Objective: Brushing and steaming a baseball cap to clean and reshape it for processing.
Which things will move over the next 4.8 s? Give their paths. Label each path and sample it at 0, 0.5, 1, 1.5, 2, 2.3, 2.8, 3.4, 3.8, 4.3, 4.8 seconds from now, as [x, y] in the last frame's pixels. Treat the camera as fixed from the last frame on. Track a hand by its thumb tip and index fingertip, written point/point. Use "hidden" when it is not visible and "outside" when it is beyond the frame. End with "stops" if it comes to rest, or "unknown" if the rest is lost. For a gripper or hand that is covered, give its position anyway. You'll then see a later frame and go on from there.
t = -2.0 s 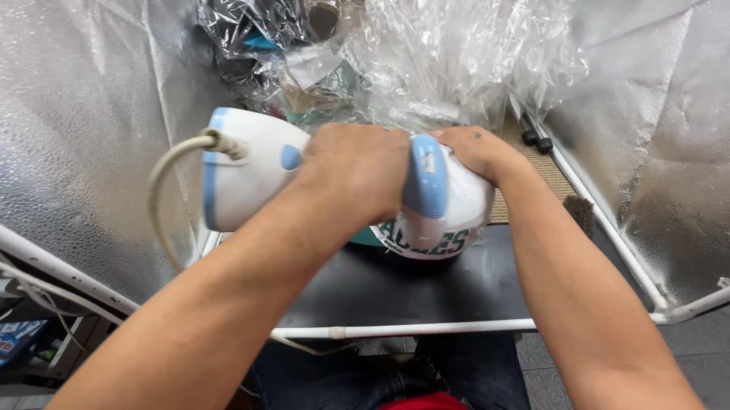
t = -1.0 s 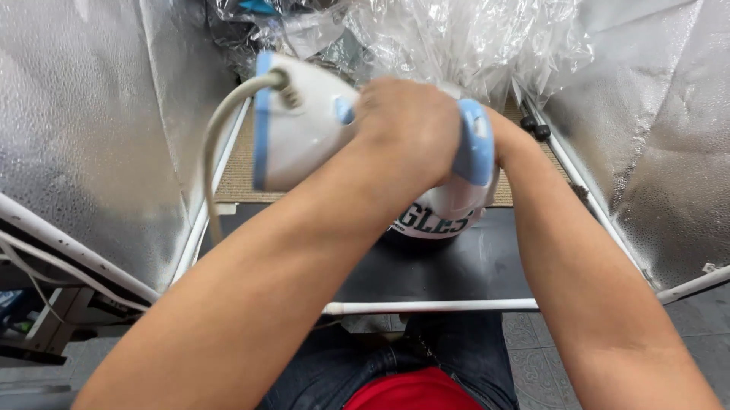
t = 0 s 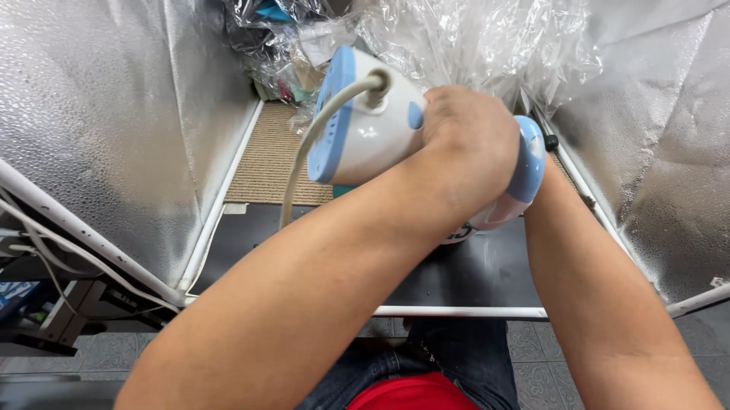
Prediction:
white and blue handheld garment steamer: [428, 137] [315, 209] [304, 198] [334, 252] [343, 241] [308, 217] [305, 198] [397, 155] [305, 169] [377, 200] [357, 173]
white and green Eagles baseball cap: [468, 223] [433, 184] [437, 183] [431, 186] [424, 183] [430, 184] [440, 186] [436, 215] [436, 188] [447, 193] [449, 187]
left hand: [494, 205]/[479, 175] [337, 201]/[338, 202] [326, 192]/[325, 197] [353, 260]/[372, 230] [365, 251]/[378, 236] [326, 236]/[333, 214] [313, 220]/[321, 194] [452, 176]/[446, 162] [365, 182]/[361, 174] [406, 204]/[392, 190] [379, 188]/[372, 171]
right hand: [456, 138]/[444, 128] [453, 121]/[449, 127] [455, 120]/[448, 124] [463, 119]/[442, 126] [451, 116]/[447, 119] [454, 117]/[449, 121] [453, 121]/[448, 127] [448, 115]/[443, 118] [453, 121]/[450, 125] [490, 124]/[457, 149] [524, 150]/[502, 156]

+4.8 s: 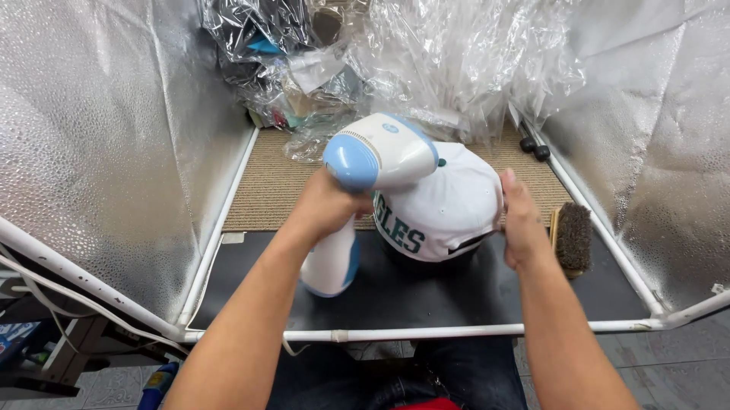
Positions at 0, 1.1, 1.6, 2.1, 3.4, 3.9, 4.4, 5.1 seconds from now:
white and blue handheld garment steamer: [348, 196] [353, 172] [358, 168] [338, 246] [335, 239] [342, 191] [264, 144] [252, 134]
black dome-shaped hat form: [431, 264] [455, 265] stops
left hand: [370, 210]/[363, 193] [396, 190]/[400, 174] [392, 182]/[400, 176] [379, 248]/[380, 240] [359, 261]/[358, 230] [386, 199]/[390, 185] [290, 148]/[264, 129] [283, 164]/[240, 155]
right hand: [508, 167]/[489, 172] [449, 138]/[438, 143] [447, 135]/[438, 139] [448, 138]/[438, 141] [445, 140]/[436, 144] [448, 139]/[435, 142] [450, 138]/[446, 142] [553, 244]/[594, 225]

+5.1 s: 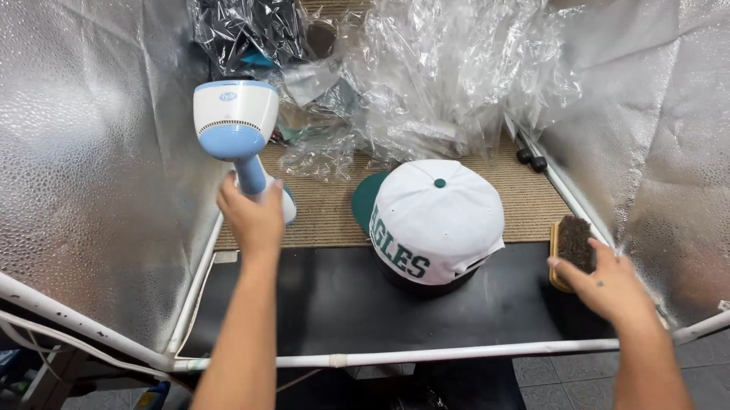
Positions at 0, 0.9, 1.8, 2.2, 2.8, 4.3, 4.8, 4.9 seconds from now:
white and green Eagles baseball cap: [433, 221] [430, 219] [410, 233] [407, 233] [408, 235] [417, 239] [410, 243] [410, 242]
wooden bristle brush: [571, 252] [454, 227] [458, 238] [419, 236] [464, 187] [462, 190] [419, 169] [444, 158]
black dome-shaped hat form: [428, 287] [428, 287] [413, 306] [410, 310] [422, 312] hidden hidden hidden
left hand: [278, 183]/[233, 173] [431, 246]/[403, 207] [389, 223]/[365, 192] [376, 228]/[365, 195] [406, 288]/[349, 256] [416, 243]/[377, 214] [375, 218]/[352, 187] [373, 219]/[353, 187]
right hand: [554, 261]/[594, 240] [442, 235]/[428, 226] [453, 258]/[467, 215] [421, 253]/[414, 222] [463, 159]/[445, 173] [450, 171]/[448, 169] [402, 163]/[392, 150] [434, 155]/[434, 148]

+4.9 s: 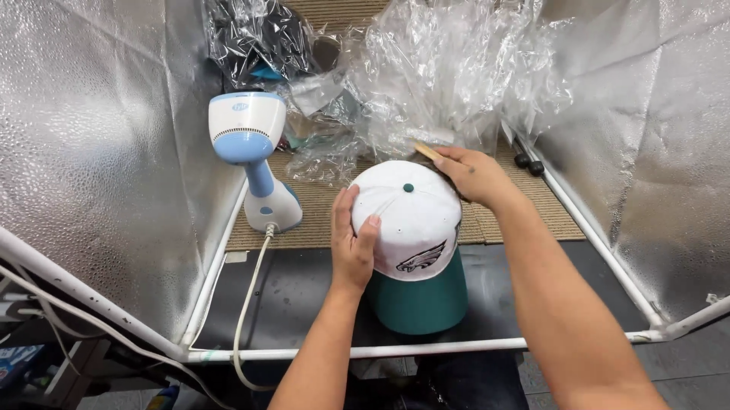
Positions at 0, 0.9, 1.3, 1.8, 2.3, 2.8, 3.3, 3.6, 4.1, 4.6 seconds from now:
white and green Eagles baseball cap: [411, 241] [410, 249] [412, 249] [403, 241] [415, 254] [414, 256] [417, 249] [418, 256] [414, 250] [410, 245]
wooden bristle brush: [438, 159] [385, 169] [402, 192] [342, 174] [407, 163] [357, 171] [338, 210] [374, 198] [332, 172] [334, 217]
left hand: [374, 218]/[356, 189] [361, 208]/[353, 180] [397, 230]/[395, 179] [348, 168]/[343, 173] [412, 177]/[405, 157] [363, 181]/[346, 164] [337, 220]/[327, 198] [381, 214]/[371, 190] [336, 180]/[321, 167] [344, 236]/[325, 212]
right hand: [432, 158]/[432, 152] [386, 180]/[390, 172] [407, 215]/[404, 164] [455, 176]/[432, 160] [463, 197]/[452, 182] [464, 189]/[450, 172] [421, 164]/[415, 163] [443, 167]/[439, 162] [438, 164]/[435, 164] [420, 156]/[420, 148]

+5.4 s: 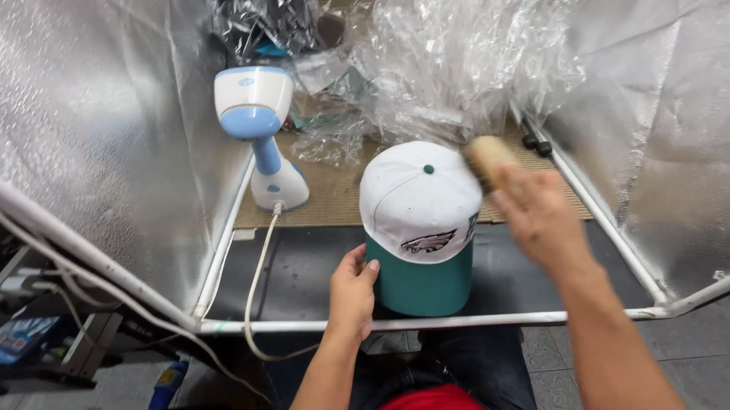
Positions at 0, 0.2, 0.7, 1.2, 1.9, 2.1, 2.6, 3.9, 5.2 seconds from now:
white and green Eagles baseball cap: [420, 224] [420, 223] [420, 217] [417, 220] [417, 221] [418, 223] [421, 217] [421, 210] [418, 156]
wooden bristle brush: [495, 171] [499, 203] [527, 253] [531, 230] [490, 147] [512, 186] [532, 200] stops
left hand: [373, 262]/[369, 245] [375, 261]/[378, 252] [376, 260]/[371, 258] [372, 260]/[372, 260] [369, 259]/[374, 256] [370, 260]/[375, 257] [362, 190]/[343, 196] [379, 166]/[358, 148] [372, 125]/[358, 130]
right hand: [499, 198]/[505, 170] [511, 233]/[522, 198] [541, 279]/[537, 257] [538, 262]/[554, 224] [480, 166]/[483, 150] [518, 185]/[510, 193] [496, 172]/[505, 169] [451, 161]/[455, 139] [450, 111]/[454, 113]

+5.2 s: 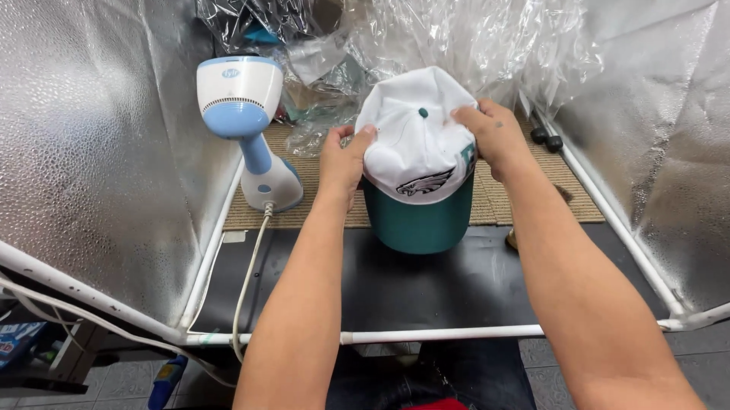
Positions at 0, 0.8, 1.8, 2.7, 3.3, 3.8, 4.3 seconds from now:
white and green Eagles baseball cap: [419, 159] [431, 222] [417, 295] [435, 270] [427, 252] [433, 261] [415, 265]
left hand: [370, 126]/[355, 130] [369, 179]/[342, 148] [417, 206]/[416, 194] [409, 191]/[412, 181] [360, 228]/[363, 230] [371, 217]/[365, 208] [374, 177]/[374, 185]
right hand: [453, 111]/[457, 113] [491, 159]/[480, 167] [463, 216]/[435, 199] [491, 219]/[454, 209] [508, 224]/[458, 204] [481, 227]/[454, 210] [514, 197]/[476, 179]

